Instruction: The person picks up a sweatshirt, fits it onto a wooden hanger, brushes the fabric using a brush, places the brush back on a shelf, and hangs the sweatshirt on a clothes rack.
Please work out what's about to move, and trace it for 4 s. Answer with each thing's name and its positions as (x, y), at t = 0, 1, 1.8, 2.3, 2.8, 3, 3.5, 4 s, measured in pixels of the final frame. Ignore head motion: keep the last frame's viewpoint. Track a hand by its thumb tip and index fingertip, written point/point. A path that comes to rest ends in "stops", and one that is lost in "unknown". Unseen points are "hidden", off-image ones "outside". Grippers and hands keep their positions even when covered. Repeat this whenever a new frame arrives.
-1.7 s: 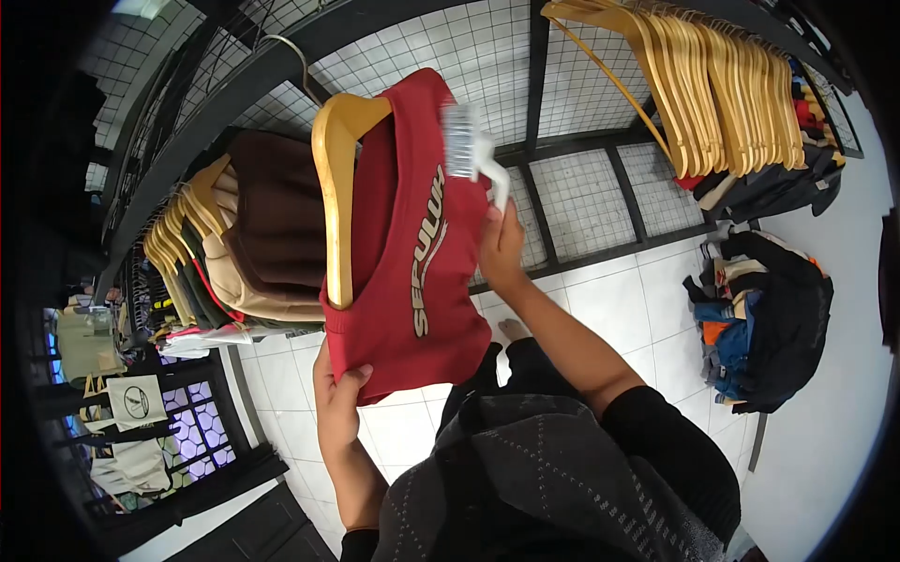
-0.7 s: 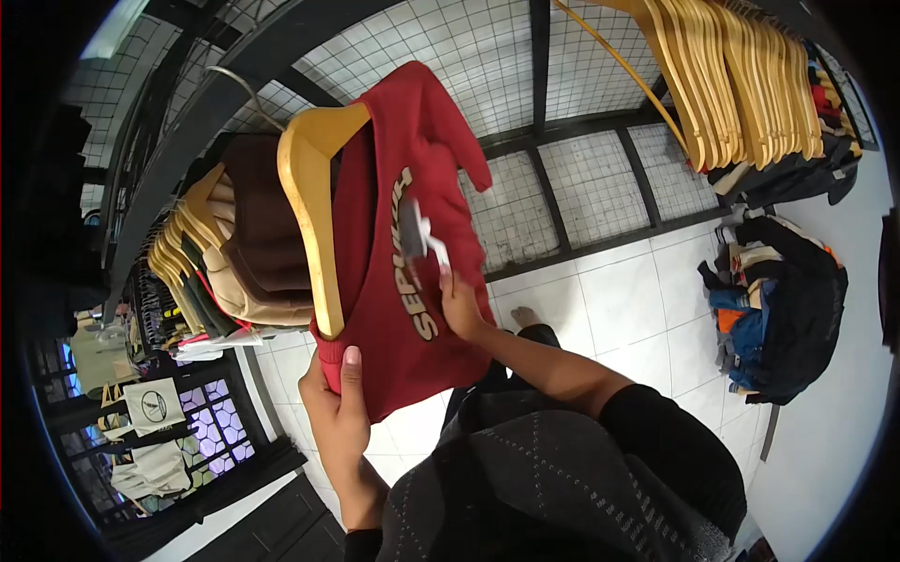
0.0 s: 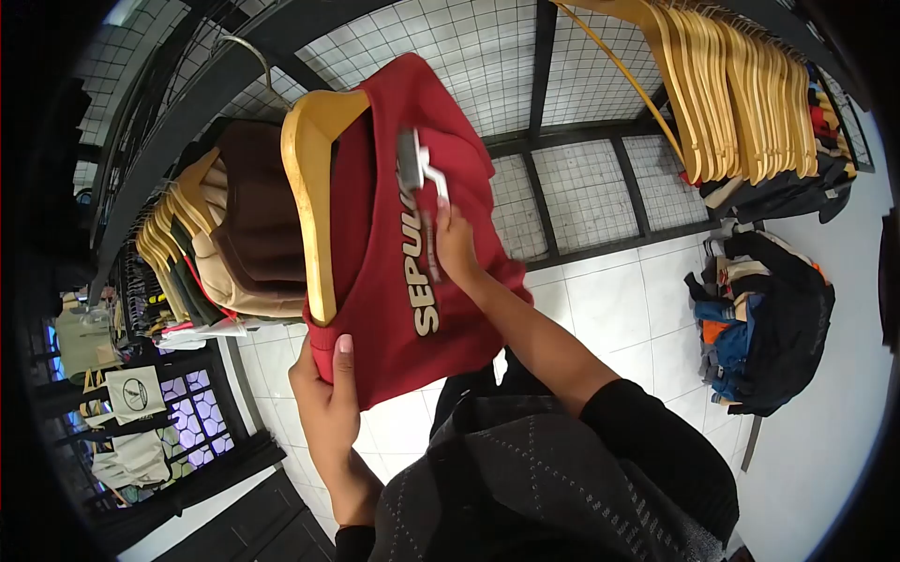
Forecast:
red sweatshirt with lettering: (415, 253) (384, 269) (409, 230) (428, 206) (400, 220) (389, 225) (373, 260) (372, 246)
wooden hanger: (307, 143) (288, 150) (309, 129) (322, 121) (311, 134) (305, 133) (290, 148) (279, 144)
white brush with gray bristles: (426, 171) (460, 228) (459, 282) (425, 327) (519, 302) (501, 216) (468, 280) (455, 253)
left hand: (345, 333)/(349, 340) (316, 347)/(318, 381) (343, 326)/(350, 351) (361, 319)/(368, 337) (335, 327)/(338, 327) (331, 328)/(335, 329) (311, 352)/(316, 355) (285, 342)/(274, 344)
right hand: (448, 203)/(439, 217) (467, 248)/(469, 237) (474, 301)/(477, 301) (456, 324)/(457, 304) (513, 305)/(517, 301) (503, 257)/(497, 265) (462, 285)/(469, 286) (463, 265)/(468, 271)

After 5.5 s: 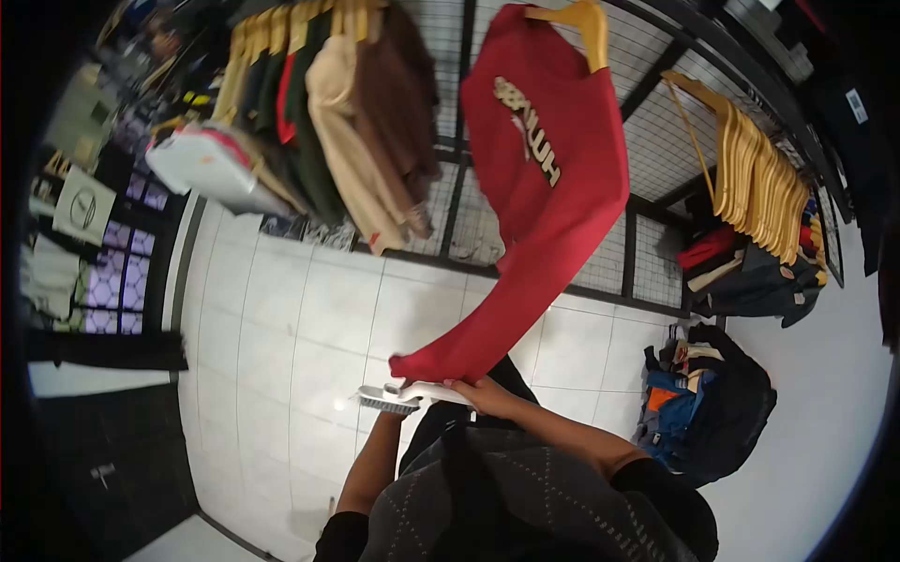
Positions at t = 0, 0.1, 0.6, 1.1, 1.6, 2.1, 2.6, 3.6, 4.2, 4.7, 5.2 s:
red sweatshirt with lettering: (546, 169) (536, 178) (515, 217) (526, 236) (530, 223) (509, 242) (522, 268) (485, 249) (504, 228) (598, 148) (612, 106)
white brush with gray bristles: (412, 393) (390, 421) (371, 461) (574, 281) (460, 401) (431, 448) (614, 336) (396, 452) (499, 350) (538, 220) (537, 153)
left hand: (421, 382)/(422, 372) (382, 383)/(399, 371) (365, 442)/(379, 427) (401, 455)/(418, 451) (401, 442)/(409, 434) (389, 453)/(398, 441) (385, 480)/(375, 473) (345, 466)/(355, 455) (331, 422)/(324, 413) (544, 186)/(528, 167) (608, 125)/(590, 117)
right hand: (448, 378)/(446, 381) (425, 405)/(423, 409) (396, 449)/(408, 452) (580, 343)/(609, 334) (490, 429)/(504, 413) (451, 464)/(468, 456) (607, 375)/(602, 378) (431, 457)/(435, 441) (505, 401)/(510, 388) (550, 223)/(532, 231) (559, 189)/(543, 192)

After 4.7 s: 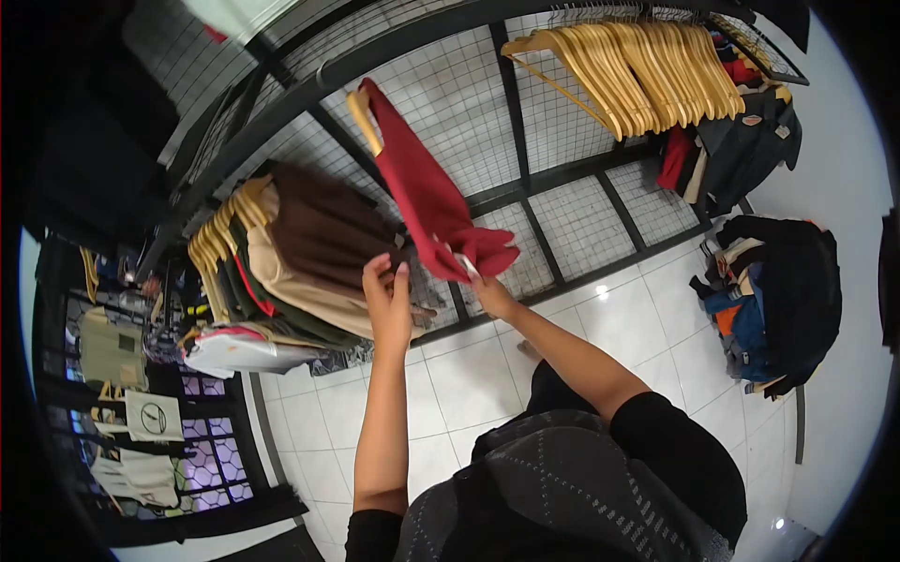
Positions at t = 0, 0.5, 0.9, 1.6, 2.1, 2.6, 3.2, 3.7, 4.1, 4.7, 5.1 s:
red sweatshirt with lettering: (429, 204) (424, 157) (423, 179) (420, 187) (416, 188) (418, 191) (414, 190) (406, 190) (413, 192) (403, 188) (391, 192)
white brush with gray bristles: (467, 267) (427, 220) (507, 249) (530, 257) (484, 292) (428, 181) (465, 172) (492, 279) (420, 194) (544, 219) (531, 238)
left hand: (402, 268)/(389, 260) (419, 183)/(407, 186) (416, 213)/(401, 198) (417, 224)/(401, 201) (415, 228)/(398, 200) (414, 228)/(399, 201) (410, 230)/(394, 201) (406, 237)/(386, 201) (406, 235)/(388, 200) (347, 239)/(337, 232) (310, 235)/(293, 219)
right hand: (474, 264)/(471, 277) (459, 236)/(454, 244) (511, 262)/(514, 261) (528, 270)/(527, 259) (492, 300)/(486, 291) (453, 210)/(453, 221) (479, 204)/(478, 223) (493, 287)/(493, 278) (441, 210)/(442, 213) (543, 225)/(550, 237) (536, 205)/(541, 198)

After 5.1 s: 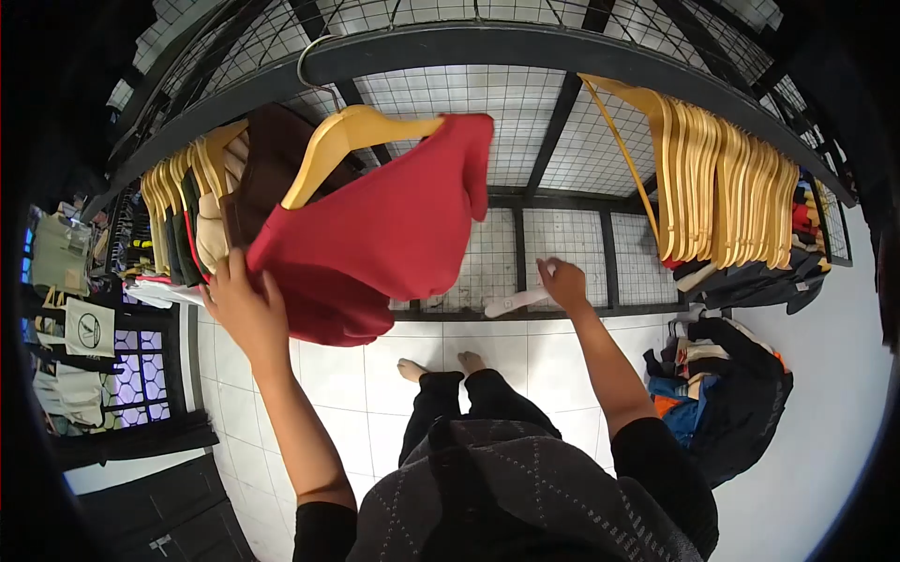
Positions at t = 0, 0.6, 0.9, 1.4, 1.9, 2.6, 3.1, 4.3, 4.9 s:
red sweatshirt with lettering: (377, 236) (400, 218) (406, 233) (433, 286) (416, 342) (413, 341) (411, 318) (411, 310) (388, 313)
white brush with gray bristles: (517, 301) (481, 351) (456, 408) (401, 492) (420, 431) (434, 446) (390, 455) (506, 403) (471, 285)
left hand: (260, 274)/(241, 248) (330, 289)/(294, 279) (442, 409)/(419, 384) (403, 465)/(401, 460) (417, 525)/(404, 510) (416, 523)/(402, 511) (415, 516)/(407, 505) (395, 508)/(396, 509) (369, 490)/(341, 467)
right hand: (537, 269)/(545, 260) (498, 311)/(508, 292) (453, 381)/(451, 380) (393, 470)/(401, 466) (439, 459)/(457, 448) (453, 473)/(463, 465) (427, 483)/(442, 467) (508, 428)/(486, 423) (478, 299)/(460, 320)

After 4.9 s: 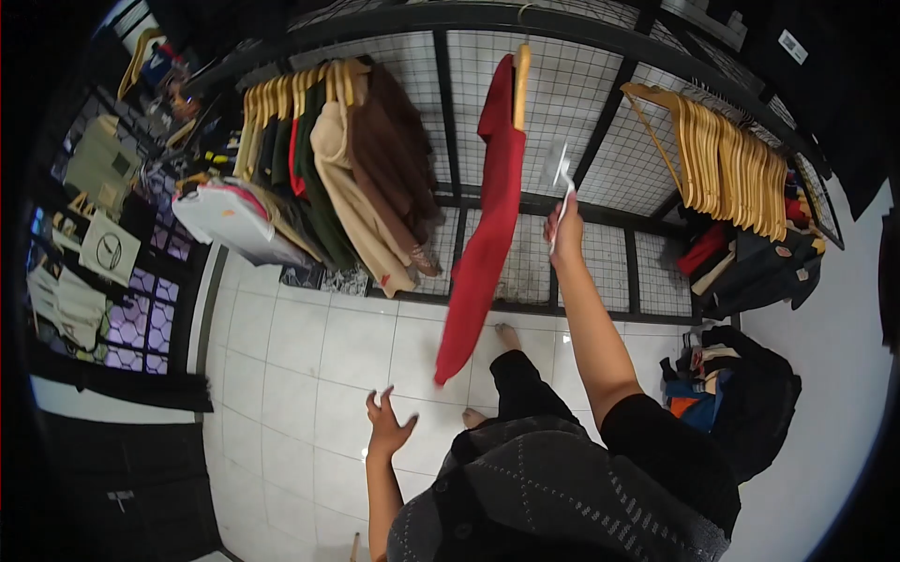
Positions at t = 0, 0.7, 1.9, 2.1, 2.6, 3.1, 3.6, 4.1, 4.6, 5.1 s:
red sweatshirt with lettering: (495, 204) (516, 156) (504, 165) (493, 159) (502, 136) (530, 129) (525, 141) (543, 131) (567, 163) (566, 167)
wooden hanger: (522, 73) (521, 67) (513, 69) (512, 68) (517, 64) (531, 64) (537, 60) (561, 77) (583, 97) (579, 94)
white brush with gray bristles: (565, 183) (561, 104) (528, 156) (543, 228) (643, 35) outside outside (597, 3) stops
left hand: (417, 418)/(392, 388) (527, 187)/(513, 147) (468, 193)/(467, 160) (447, 185)/(449, 153) (434, 142)/(438, 100) (484, 114)/(466, 114) (485, 110)/(466, 112) (494, 136)/(476, 131) (499, 153)/(484, 143) (510, 144)/(494, 136)
right hand: (570, 193)/(553, 213) (575, 118)/(560, 138) (535, 161)/(533, 160) (539, 216)/(546, 222) (655, 48)/(656, 68) (601, 1)/(621, 10) (606, 0)/outside (577, 6)/(550, 22) (618, 34)/(585, 53) (568, 38)/(603, 48)

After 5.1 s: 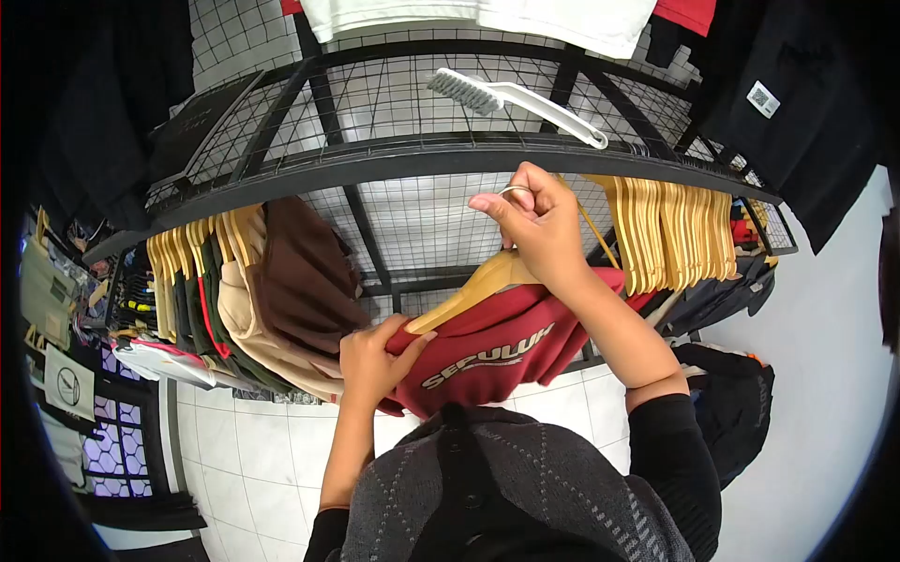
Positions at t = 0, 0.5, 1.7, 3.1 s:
red sweatshirt with lettering: (492, 348) (451, 335) (375, 293) (288, 279)
wooden hanger: (499, 273) (482, 281) (357, 222) (250, 232)
left hand: (425, 336)/(405, 328) (407, 333)/(386, 328) (244, 305)/(226, 287) (251, 316)/(234, 288)
right hand: (479, 202)/(529, 209) (496, 301)/(492, 288) (358, 233)/(368, 251) (347, 315)/(349, 295)

